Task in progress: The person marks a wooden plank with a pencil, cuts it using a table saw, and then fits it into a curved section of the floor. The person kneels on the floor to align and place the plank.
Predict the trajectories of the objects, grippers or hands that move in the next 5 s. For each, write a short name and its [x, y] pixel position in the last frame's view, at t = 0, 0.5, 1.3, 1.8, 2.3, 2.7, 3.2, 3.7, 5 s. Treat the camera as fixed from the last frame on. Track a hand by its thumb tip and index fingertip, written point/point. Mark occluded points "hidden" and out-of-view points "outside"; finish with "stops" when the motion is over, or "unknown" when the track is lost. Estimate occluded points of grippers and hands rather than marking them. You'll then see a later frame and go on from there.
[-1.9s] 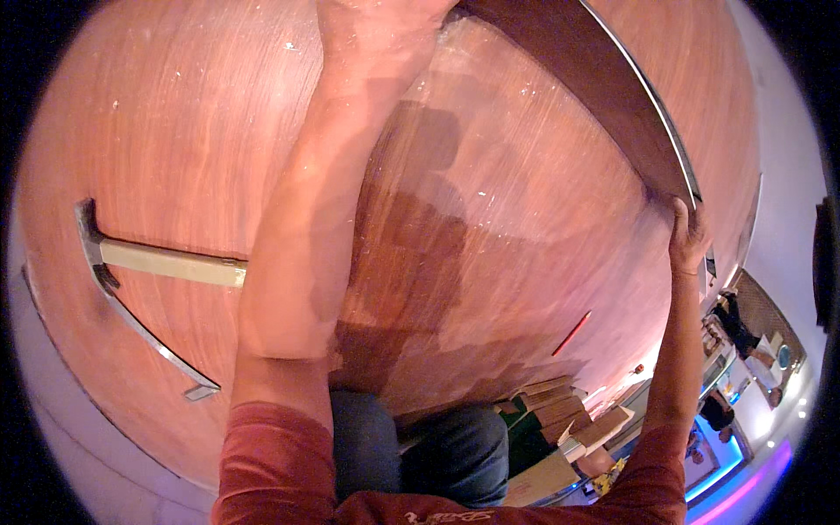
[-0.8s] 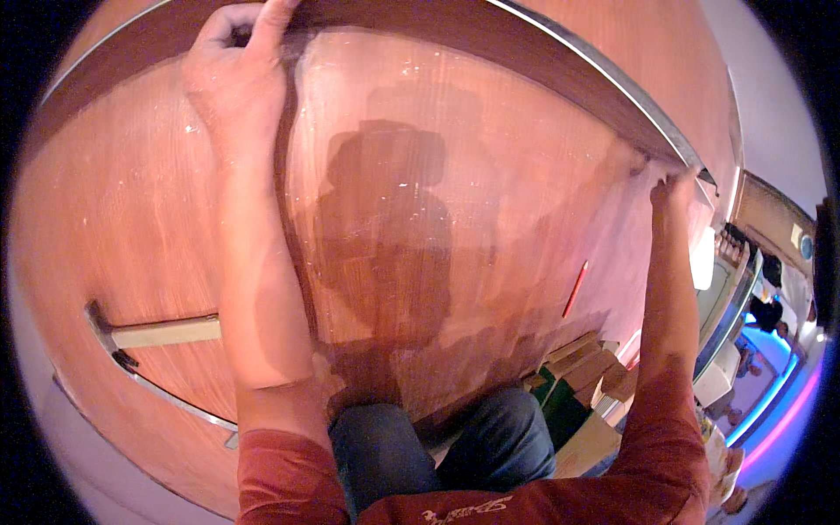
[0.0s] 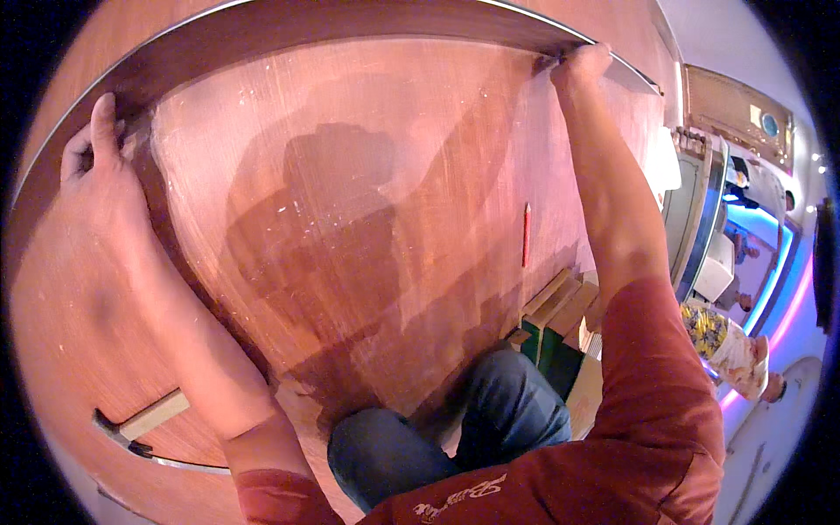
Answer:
long dark wooden floor plank: [381, 17] [374, 20] [357, 30] [481, 27] [442, 26] [450, 29] [426, 9] [514, 31] [504, 38]
left hand: [108, 98]/[113, 126] [121, 96]/[116, 124] [118, 87]/[124, 110] unknown
right hand: [605, 47]/[591, 34] [601, 42]/[574, 26] [554, 36]/[567, 13] [540, 26]/outside [556, 35]/outside [546, 27]/outside [525, 22]/outside [511, 27]/outside [620, 117]/[616, 119]

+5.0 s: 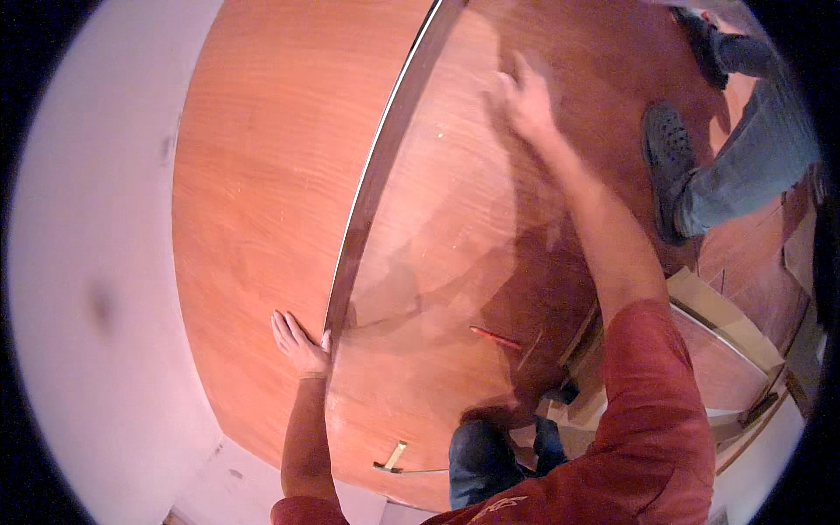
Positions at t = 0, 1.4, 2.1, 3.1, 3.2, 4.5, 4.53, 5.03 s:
long dark wooden floor plank: [360, 230] [417, 91] [425, 104] [419, 109] [420, 113] [421, 109] [421, 111] [427, 99]
left hand: [327, 328]/[286, 314] [410, 107]/[377, 59] [425, 102]/[391, 48] [397, 77]/[374, 24] [396, 78]/[371, 23] [406, 73]/[362, 20] [405, 73]/[358, 22] outside
right hand: [498, 73]/[512, 56] [593, 150]/[606, 125] [536, 55]/[544, 33] [414, 8]/outside [419, 8]/outside [429, 7]/outside stops

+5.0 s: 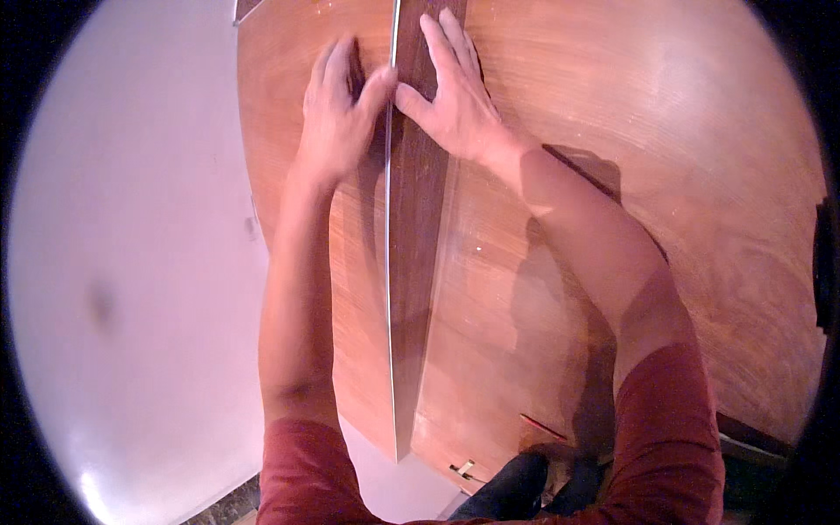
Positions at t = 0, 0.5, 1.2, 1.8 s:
long dark wooden floor plank: [417, 217] [418, 202] [416, 199] [421, 147]
left hand: [387, 75]/[344, 40] [408, 4]/outside [409, 16]/outside [414, 18]/outside
right hand: [392, 91]/[428, 18] [385, 100]/[425, 32] [387, 108]/[423, 37] outside

